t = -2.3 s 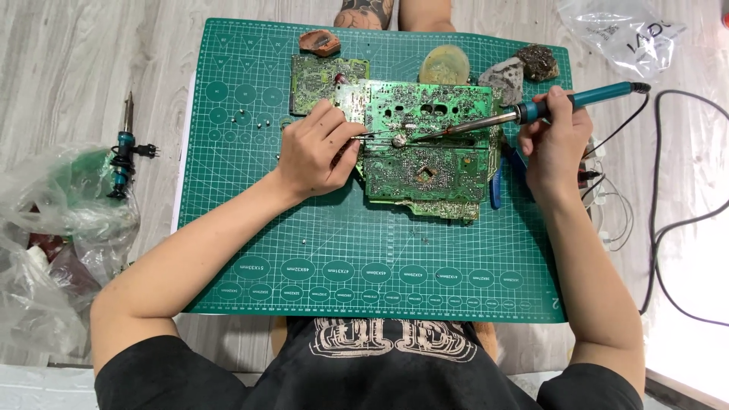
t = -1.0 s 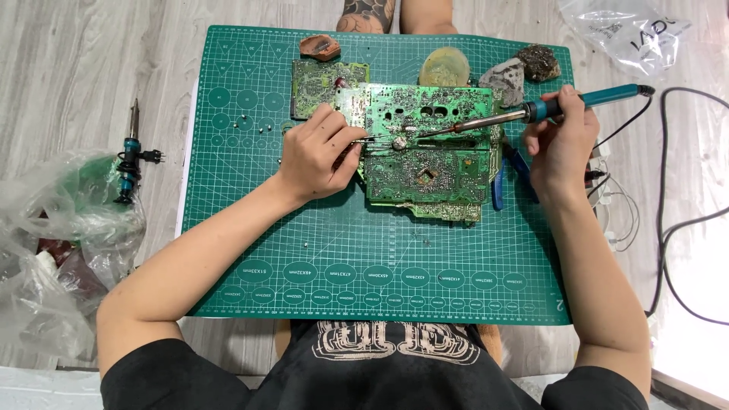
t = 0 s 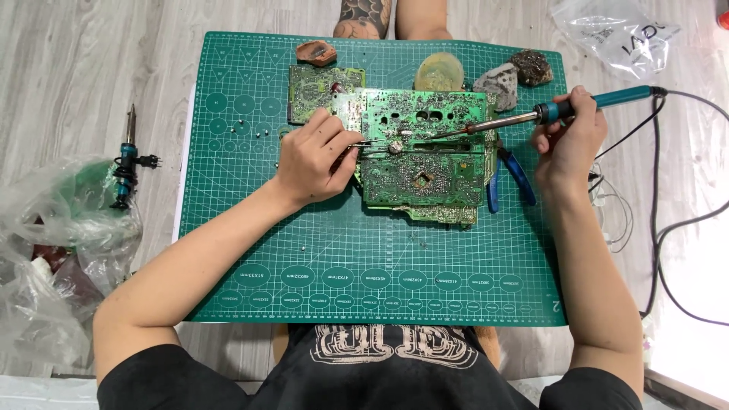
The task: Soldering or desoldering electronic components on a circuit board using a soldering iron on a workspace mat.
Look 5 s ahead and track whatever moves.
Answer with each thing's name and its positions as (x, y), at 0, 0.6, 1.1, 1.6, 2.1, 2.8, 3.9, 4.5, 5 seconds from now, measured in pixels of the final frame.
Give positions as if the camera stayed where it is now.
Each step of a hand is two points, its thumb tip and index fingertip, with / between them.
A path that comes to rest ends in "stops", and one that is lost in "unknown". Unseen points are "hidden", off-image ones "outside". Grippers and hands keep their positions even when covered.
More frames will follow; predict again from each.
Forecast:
teal-handled soldering iron: (547, 113) (544, 114) (543, 115) (546, 115) (544, 115) (544, 114) (543, 115) (543, 115) (562, 119)
left hand: (353, 146)/(358, 141) (355, 146)/(359, 141) (354, 146)/(359, 141) (354, 146)/(359, 141) (354, 146)/(359, 141) (354, 145)/(359, 141) (354, 145)/(359, 140) (354, 144)/(358, 140) (354, 145)/(355, 101)
right hand: (585, 90)/(563, 101) (578, 91)/(560, 102) (579, 92)/(559, 104) (581, 92)/(564, 104) (581, 91)/(562, 102) (580, 92)/(562, 103) (580, 92)/(561, 102) (580, 92)/(562, 103) (604, 110)/(585, 114)

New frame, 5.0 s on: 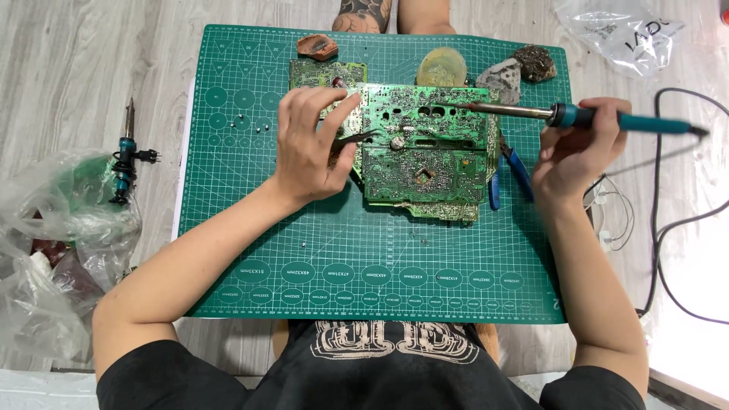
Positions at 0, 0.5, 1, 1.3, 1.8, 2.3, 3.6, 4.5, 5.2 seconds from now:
teal-handled soldering iron: (567, 116) (430, 216) (418, 222) (418, 222) (421, 218) (509, 122) (520, 124) (538, 116) (544, 115)
left hand: (357, 141)/(358, 97) (378, 207)/(404, 186) (368, 204)/(411, 184) (369, 207)/(412, 188) (370, 205)/(411, 188) (360, 165)/(360, 152) (345, 139)/(346, 138) stops
right hand: (610, 107)/(590, 111) (436, 235)/(434, 230) (422, 241)/(420, 238) (421, 240)/(418, 237) (423, 237)/(422, 234) (516, 141)/(526, 126) (554, 97)/(532, 111) (576, 91)/(559, 106) (582, 90)/(563, 105)

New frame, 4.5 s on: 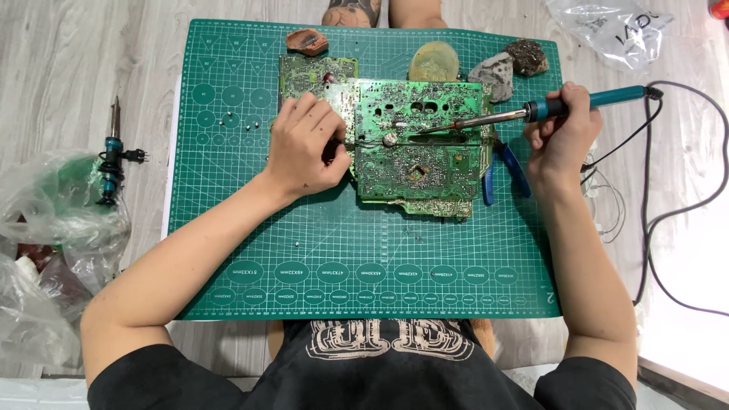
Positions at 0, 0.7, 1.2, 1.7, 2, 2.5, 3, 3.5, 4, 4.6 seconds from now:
teal-handled soldering iron: (536, 110) (542, 110) (543, 109) (544, 109) (546, 110) (584, 104) (582, 105) (586, 106) (586, 107) (526, 106)
right hand: (575, 85)/(557, 100) (580, 85)/(561, 99) (580, 85)/(561, 98) (580, 84)/(563, 100) (584, 83)/(566, 99) (627, 84)/(611, 103) (626, 85)/(607, 102) (631, 86)/(614, 104) (634, 87)/(616, 104) (560, 88)/(550, 99)

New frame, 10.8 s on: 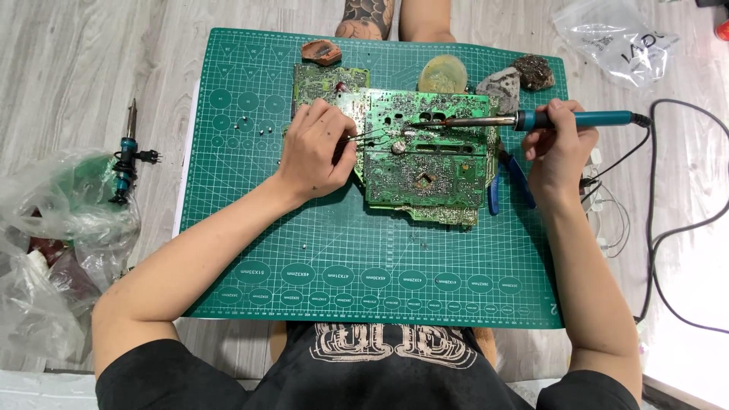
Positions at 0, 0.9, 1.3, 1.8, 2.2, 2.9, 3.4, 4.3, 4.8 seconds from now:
teal-handled soldering iron: (527, 120) (529, 122) (530, 122) (534, 121) (535, 122) (551, 121) (554, 120) (551, 124) (551, 125)
right hand: (557, 100)/(543, 113) (561, 100)/(545, 112) (563, 103)/(553, 114) (568, 103)/(557, 115) (570, 103)/(559, 115) (591, 96)/(573, 112) (594, 95)/(577, 112) (585, 95)/(573, 114) (586, 96)/(573, 115)

